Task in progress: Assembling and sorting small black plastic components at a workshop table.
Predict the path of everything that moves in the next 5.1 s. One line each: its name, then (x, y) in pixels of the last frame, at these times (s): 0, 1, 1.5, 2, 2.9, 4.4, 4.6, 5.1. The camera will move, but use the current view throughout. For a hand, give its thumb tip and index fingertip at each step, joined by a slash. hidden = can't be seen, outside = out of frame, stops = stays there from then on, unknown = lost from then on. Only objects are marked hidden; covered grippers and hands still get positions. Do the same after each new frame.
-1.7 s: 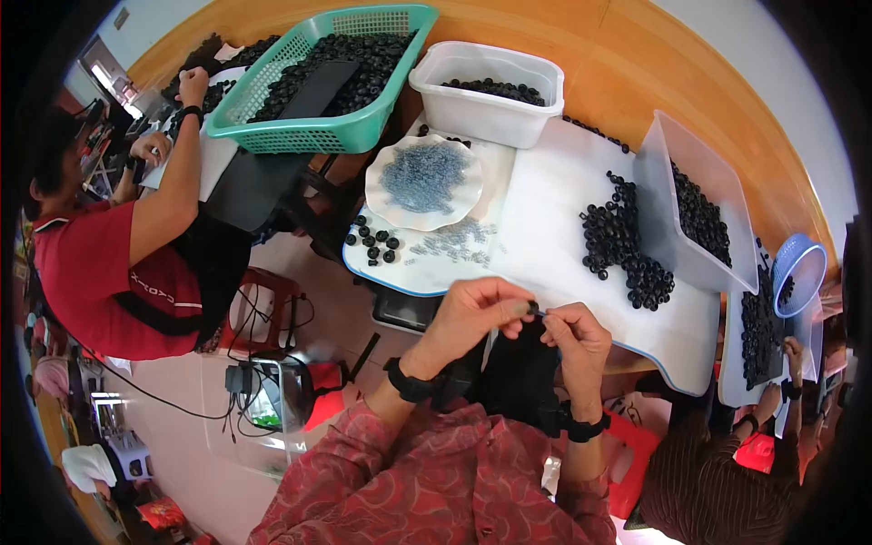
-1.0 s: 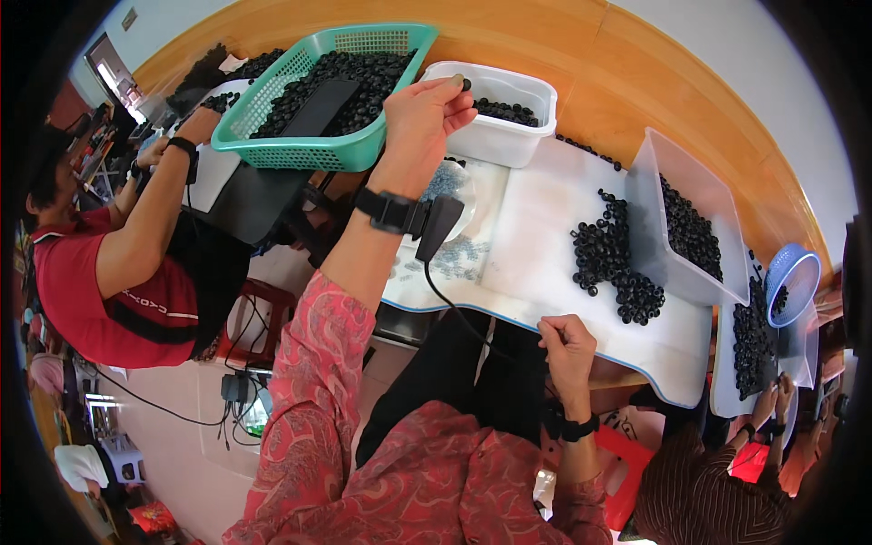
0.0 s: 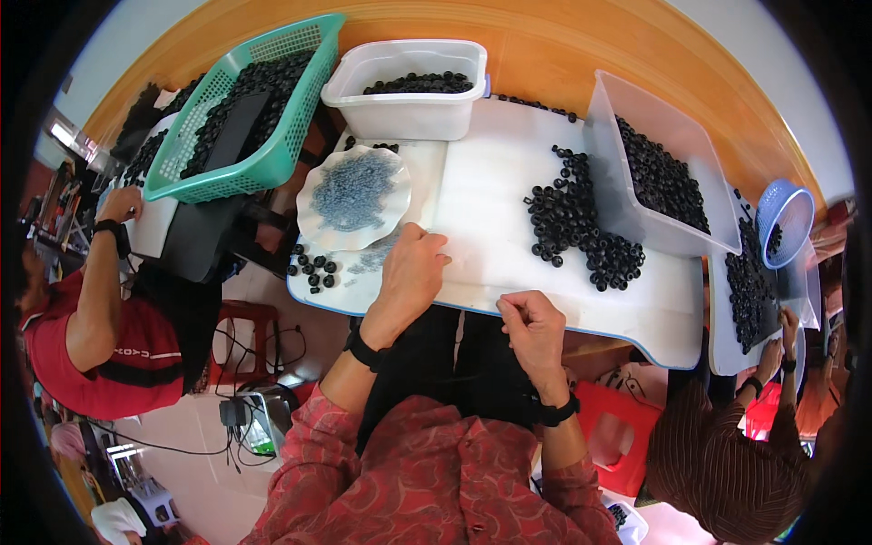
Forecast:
round black plastic cap: (535, 249) (535, 249) (537, 253) (517, 267) (489, 288) (480, 291) stops
left hand: (445, 256)/(444, 243) (527, 279)/(529, 276) (537, 263)/(533, 249) (516, 275)/(523, 258) (479, 291)/(491, 275) stops
right hand: (503, 302)/(506, 301) (523, 300)/(526, 292) (546, 293)/(546, 287) (543, 295)/(543, 291) (506, 300)/(505, 289) (493, 294)/(494, 293) (502, 286)/(503, 289) (544, 202)/(541, 193)

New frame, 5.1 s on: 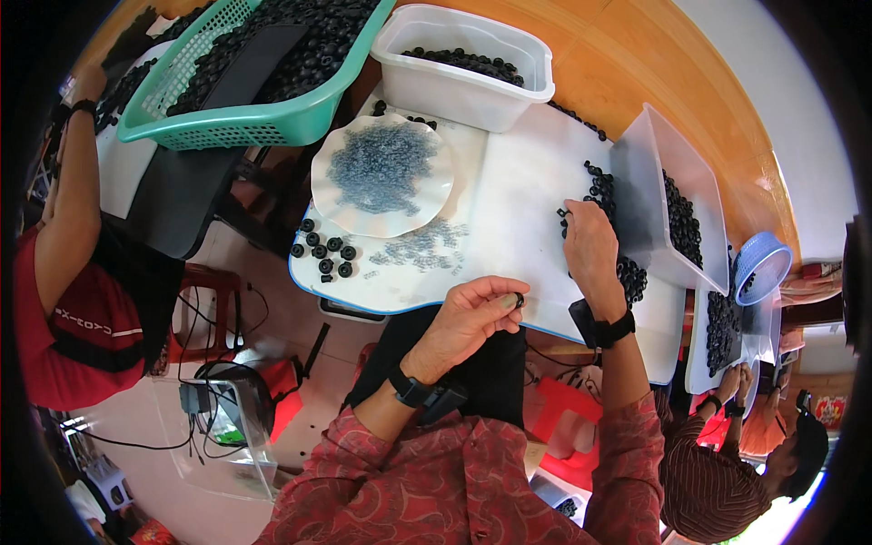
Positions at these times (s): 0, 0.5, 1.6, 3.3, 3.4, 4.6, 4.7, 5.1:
small black plastic insert: (561, 213) hidden hidden (525, 292) stops
right hand: (572, 216)/(570, 206) (563, 220)/(565, 217) (528, 303)/(522, 293) (525, 300)/(527, 287) stops

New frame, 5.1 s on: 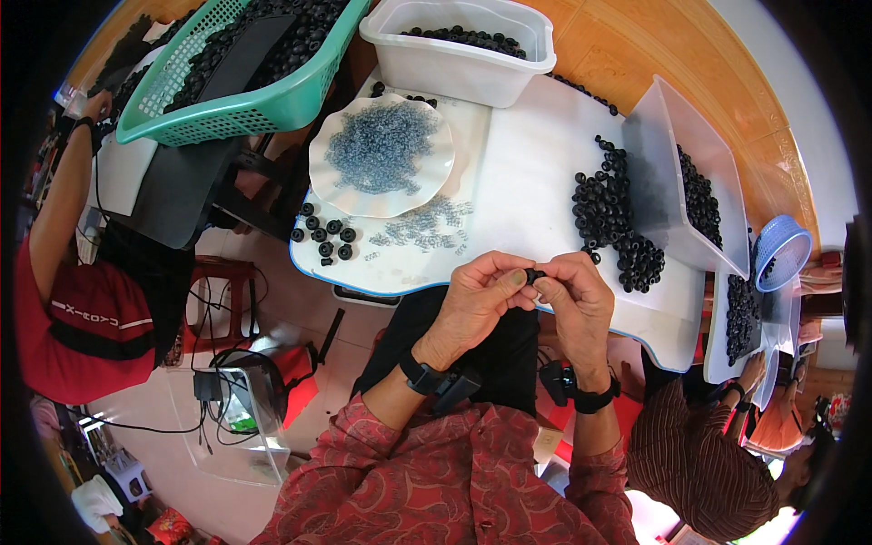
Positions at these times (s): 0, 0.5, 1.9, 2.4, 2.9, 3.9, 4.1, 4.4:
round black plastic cap: (530, 275) (535, 285) hidden hidden (505, 272) (505, 280) (501, 279) (506, 285)
tiny translucent blue ring: hidden (543, 305) hidden hidden (524, 303) (517, 295) stops
left hand: (516, 274)/(528, 262) (523, 279)/(534, 271) (533, 282)/(537, 271) (519, 275)/(531, 263) (492, 268)/(512, 252) (490, 277)/(512, 263) (485, 271)/(509, 263) (493, 281)/(513, 267)
right hand: (540, 281)/(542, 271) (544, 289)/(547, 279) (538, 293)/(544, 285) (545, 292)/(549, 279) (539, 293)/(537, 284) (527, 293)/(529, 280) stops

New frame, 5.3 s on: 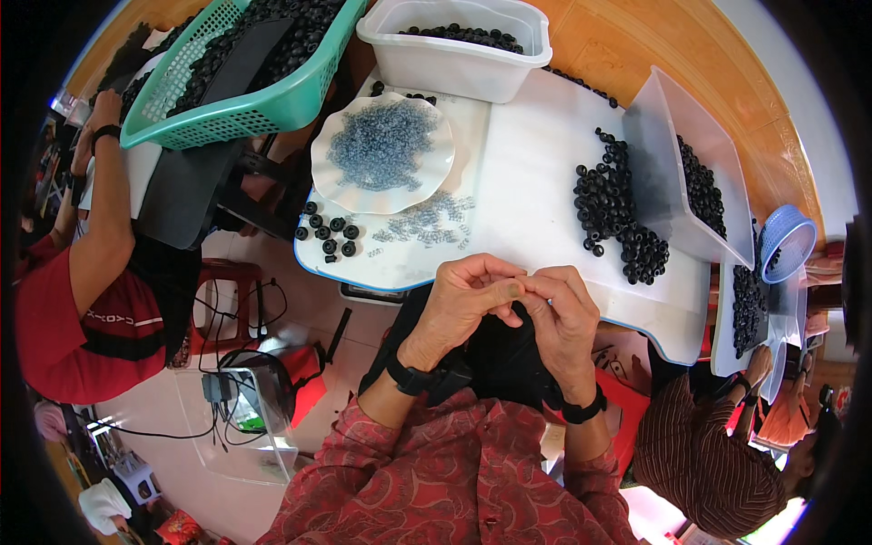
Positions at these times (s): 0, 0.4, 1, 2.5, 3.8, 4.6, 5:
left hand: (515, 283)/(522, 274) (519, 292)/(526, 270) (521, 295)/(530, 269) (516, 283)/(519, 248) (541, 323)/(540, 267) (533, 307)/(545, 288) (531, 304)/(546, 287)
right hand: (524, 293)/(525, 278) (531, 292)/(533, 280) (535, 299)/(538, 280) (523, 307)/(534, 258) (536, 310)/(547, 279) (549, 302)/(550, 276) (548, 303)/(546, 273)

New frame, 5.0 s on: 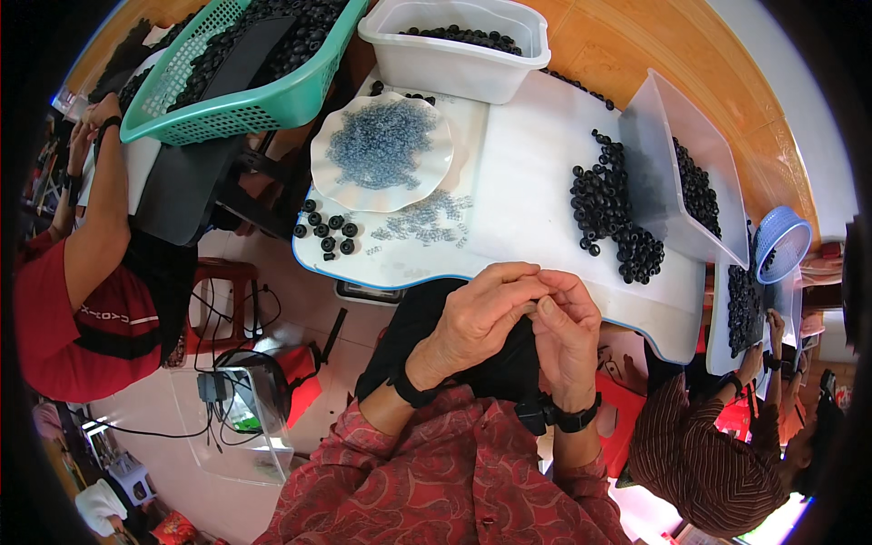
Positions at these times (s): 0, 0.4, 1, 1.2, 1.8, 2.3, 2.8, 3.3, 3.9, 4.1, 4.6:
round black plastic cap: hidden hidden (534, 307) (534, 312) (533, 305) (532, 294) (532, 284) (517, 286) (510, 271) (507, 256) (508, 243)
left hand: (528, 302)/(543, 285) (528, 299)/(539, 283) (542, 347)/(548, 275) (544, 351)/(552, 281) (535, 331)/(547, 279) (524, 312)/(539, 292) (506, 284)/(514, 264) (505, 282)/(511, 261) (500, 271)/(508, 257) (501, 259)/(505, 246) (499, 243)/(504, 232)
right hand: (545, 300)/(543, 271) (544, 299)/(541, 269) (531, 320)/(550, 291) (529, 324)/(553, 297) (537, 317)/(548, 286) (544, 304)/(545, 289) (525, 299)/(552, 262) (509, 303)/(543, 253) (518, 285)/(526, 277) (518, 269)/(522, 259) (518, 257)/(517, 217)

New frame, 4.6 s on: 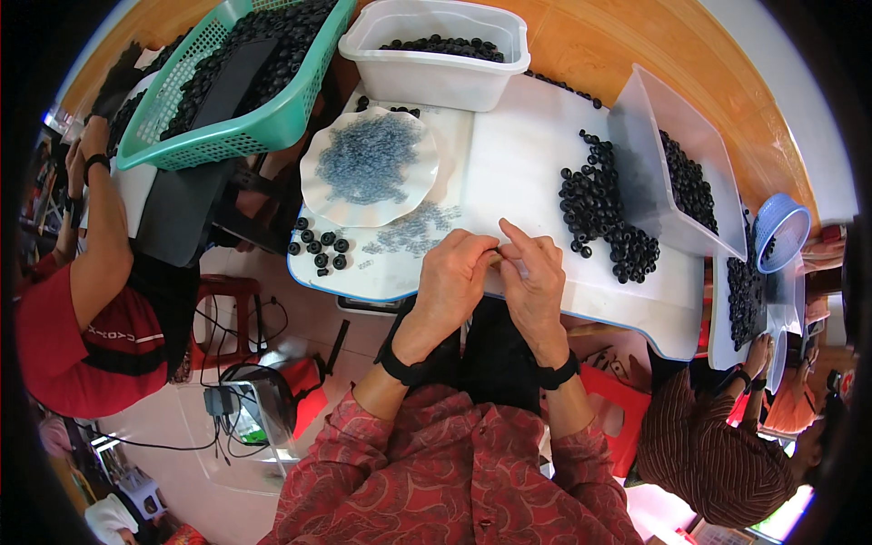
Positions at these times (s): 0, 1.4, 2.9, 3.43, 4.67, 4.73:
left hand: (488, 251)/(493, 240) (488, 255)/(496, 241) (486, 250)/(484, 209) (488, 253)/(487, 208) (481, 233)/(485, 202) (486, 218)/(486, 191)
right hand: (509, 263)/(504, 224) (528, 250)/(523, 231) (491, 194)/(502, 199) (488, 198)/(503, 199) (505, 252)/(500, 240) (504, 252)/(501, 241)

